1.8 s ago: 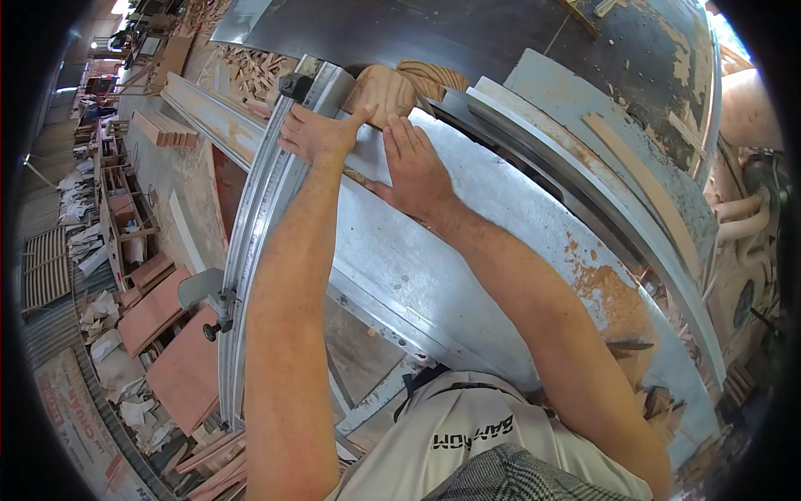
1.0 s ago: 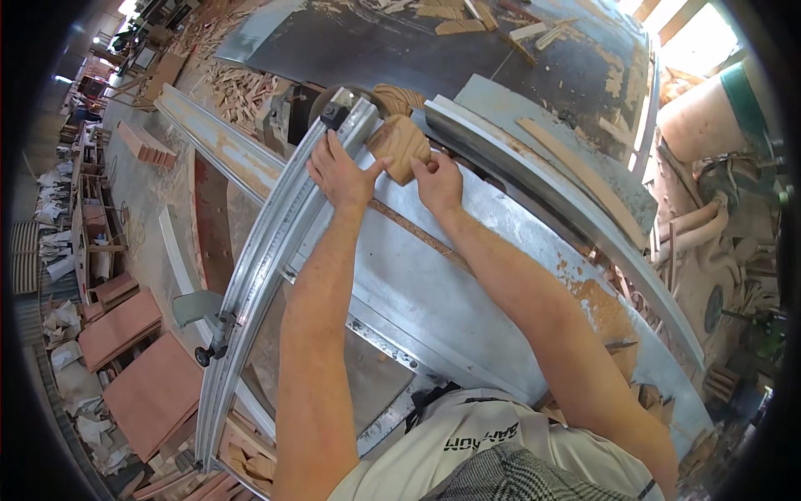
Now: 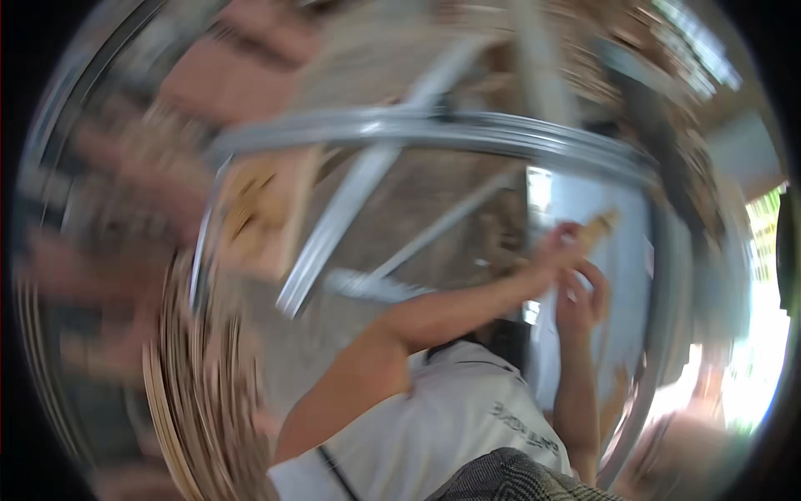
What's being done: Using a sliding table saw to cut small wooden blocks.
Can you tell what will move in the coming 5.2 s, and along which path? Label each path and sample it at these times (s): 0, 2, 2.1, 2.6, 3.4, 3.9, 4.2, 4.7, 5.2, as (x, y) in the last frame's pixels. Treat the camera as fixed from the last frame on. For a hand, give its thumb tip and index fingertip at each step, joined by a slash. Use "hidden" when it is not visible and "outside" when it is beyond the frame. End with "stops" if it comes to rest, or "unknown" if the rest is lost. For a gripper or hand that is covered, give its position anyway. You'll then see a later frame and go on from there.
rounded wooden block: hidden hidden hidden (562, 445) (552, 442) (559, 451) (595, 429) (608, 339) (611, 322)
long wooden push stick: hidden (683, 218) (696, 221) (675, 317) (671, 307) stops
metal sliding saw table with crosscut fence: (598, 294) (598, 294) (598, 294) (598, 294) (598, 294) (598, 294) (598, 294) (598, 294) (586, 278)
left hand: (574, 241)/(576, 228) (570, 288)/(570, 281) (570, 288)/(570, 281) (569, 284)/(569, 276) (510, 401)/(534, 400) (546, 400)/(558, 396) (577, 411)/(601, 400) (586, 318)/(602, 298) (541, 164)/(538, 135)
right hand: (559, 275)/(565, 270) (712, 257)/(716, 245) (712, 258)/(717, 248) (672, 354)/(683, 352) (527, 461)/(529, 466) (539, 462)/(540, 452) (572, 442)/(574, 428) (593, 364)/(600, 361) (592, 340)/(615, 338)

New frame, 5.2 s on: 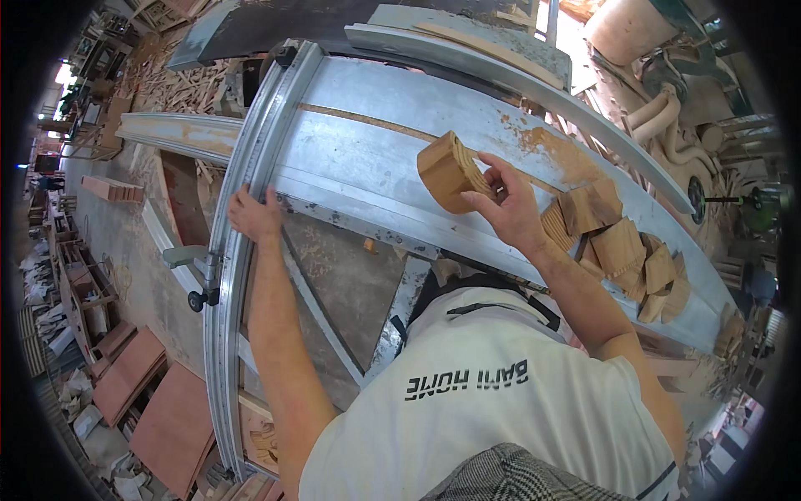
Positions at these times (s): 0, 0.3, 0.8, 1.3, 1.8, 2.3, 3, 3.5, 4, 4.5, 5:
rounded wooden block: (454, 174) (453, 170) (395, 161) (342, 108) (341, 72) (343, 65) (341, 65) stops
metal sliding saw table with crosscut fence: (407, 150) (406, 149) (401, 154) (406, 165) (406, 165) (406, 165) (397, 157) (401, 165) stops
left hand: (270, 189)/(239, 187) (263, 185)/(231, 189) (267, 190)/(235, 192) (348, 145)/(321, 132) (352, 93)/(329, 82) (349, 88)/(326, 79) (338, 82)/(280, 74) (339, 85)/(274, 77) (338, 78)/(270, 80) stops
right hand: (470, 200)/(478, 164) (464, 198)/(471, 162) (431, 193)/(418, 183) (354, 93)/(359, 90) (361, 115)/(359, 93) (357, 108)/(354, 81) (351, 111)/(352, 83) (349, 113)/(350, 81) (348, 116)/(350, 82) stops

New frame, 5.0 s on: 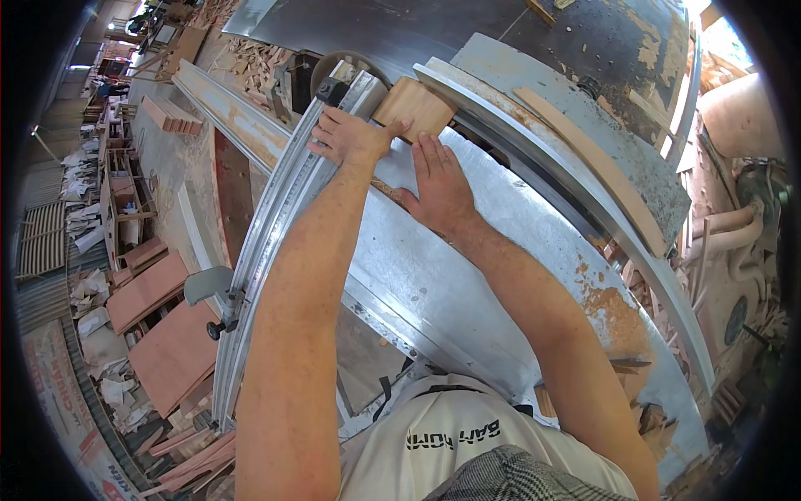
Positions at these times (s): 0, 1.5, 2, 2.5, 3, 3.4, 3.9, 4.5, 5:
left hand: (410, 127)/(321, 110) (411, 132)/(340, 106) (416, 146)/(408, 121) (420, 142)/(407, 120) (396, 117)/(333, 117) (408, 111)/(336, 116) (406, 112)/(327, 115) (401, 109)/(326, 111) (399, 105)/(327, 109)

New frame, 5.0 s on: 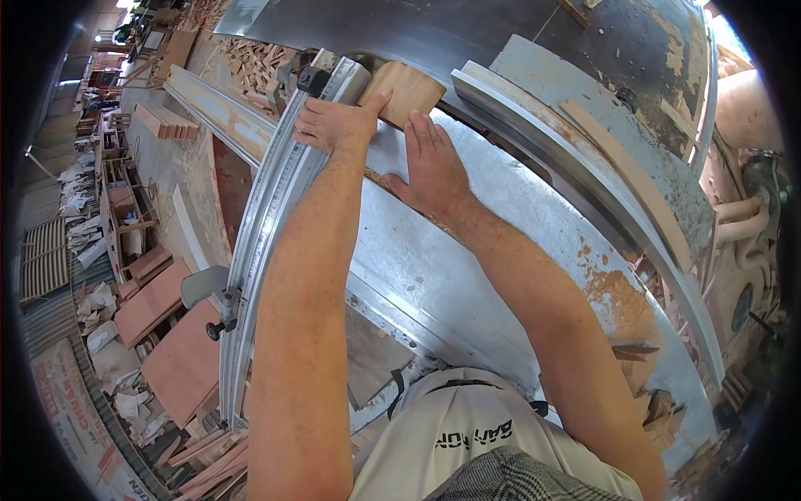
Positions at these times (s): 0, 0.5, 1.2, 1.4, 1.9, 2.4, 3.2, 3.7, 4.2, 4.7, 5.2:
rounded wooden block: (403, 95) (403, 94) (404, 95) (405, 94) (404, 93) (399, 91) (403, 91) (409, 94) (401, 102) (388, 160) (344, 370)
metal sliding saw table with crosscut fence: (451, 267) (447, 266) (446, 266) (448, 265) (447, 264) (447, 262) (452, 265) (463, 268) (458, 250) (486, 277) (486, 277)
left hand: (384, 96)/(310, 106) (385, 96)/(308, 105) (384, 95)/(304, 105) (386, 94)/(304, 103) (385, 94)/(305, 103) (384, 91)/(305, 100) (385, 92)/(305, 100) (395, 95)/(317, 101) (392, 104)/(317, 93) (384, 191)/(387, 166) (349, 378)/(350, 338)

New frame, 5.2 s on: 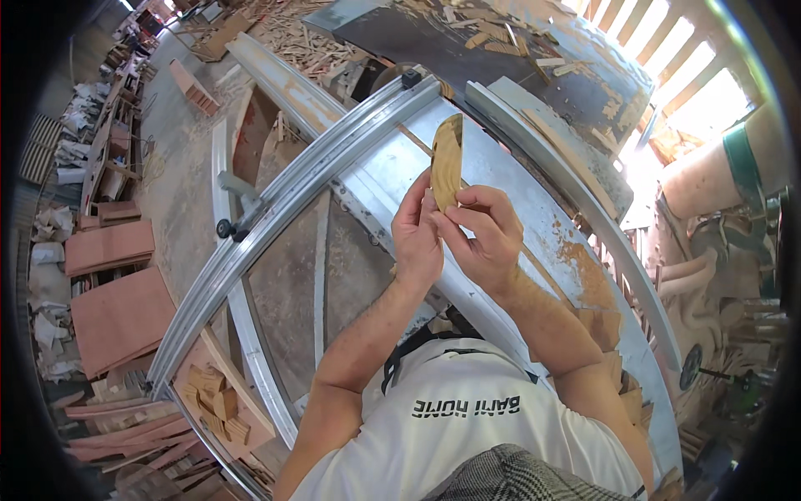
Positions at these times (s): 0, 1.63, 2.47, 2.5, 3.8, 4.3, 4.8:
darker wooden block: (603, 329) (603, 329) (603, 329) (603, 329) (603, 329) (603, 329) (578, 338)
long wooden push stick: (572, 157) (572, 157) (553, 121) (543, 116) (543, 109) (567, 173) (567, 173)
left hand: (427, 196)/(434, 172) (262, 367)/(261, 365) (348, 297)/(347, 295) (350, 296)/(349, 293) (339, 307)/(340, 308) (331, 289)/(331, 288) (411, 265)/(413, 259)
right hand: (440, 217)/(454, 210) (531, 254)/(536, 253) (586, 156)/(587, 147) (581, 142)/(581, 133) (568, 140)/(572, 135) (622, 284)/(634, 271) (590, 369)/(612, 340)

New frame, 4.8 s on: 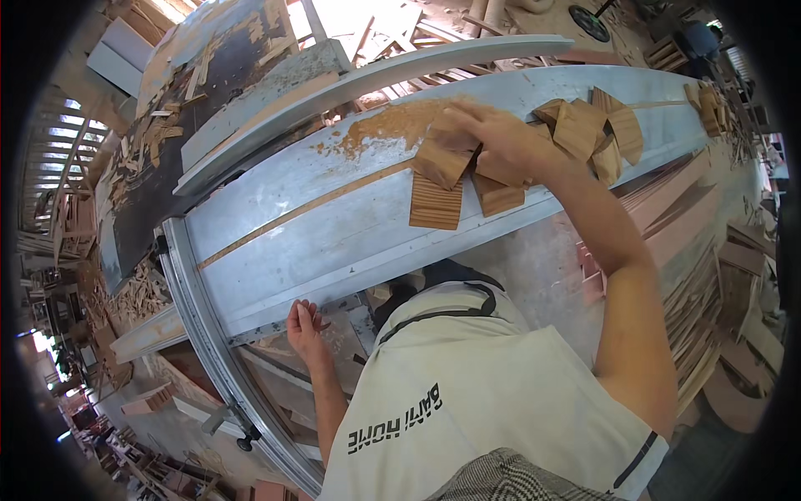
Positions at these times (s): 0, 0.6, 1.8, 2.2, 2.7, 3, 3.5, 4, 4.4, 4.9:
darker wooden block: (446, 152) (369, 192) (226, 197) (237, 192) (213, 213) (215, 203) (213, 204) (209, 206) stops
metal sliding saw table with crosscut fence: (332, 219) (332, 219) (290, 246) (276, 249) stops
left hand: (298, 308)/(299, 301) (325, 263)/(348, 238) (209, 270)/(187, 285) (225, 232)/(206, 233) (220, 226)/(203, 232) (219, 216)/(201, 228) (220, 217)/(200, 226) (199, 225)/(177, 256) (206, 221)/(181, 258) (203, 225)/(180, 262)
right hand: (484, 151)/(453, 116) (388, 214)/(342, 160) (222, 202)/(230, 205) (232, 192)/(239, 197) (220, 218)/(225, 207) (237, 233)/(224, 215) (232, 228)/(215, 210) (232, 232)/(215, 211) (232, 235)/(214, 212) (230, 240)/(211, 215)

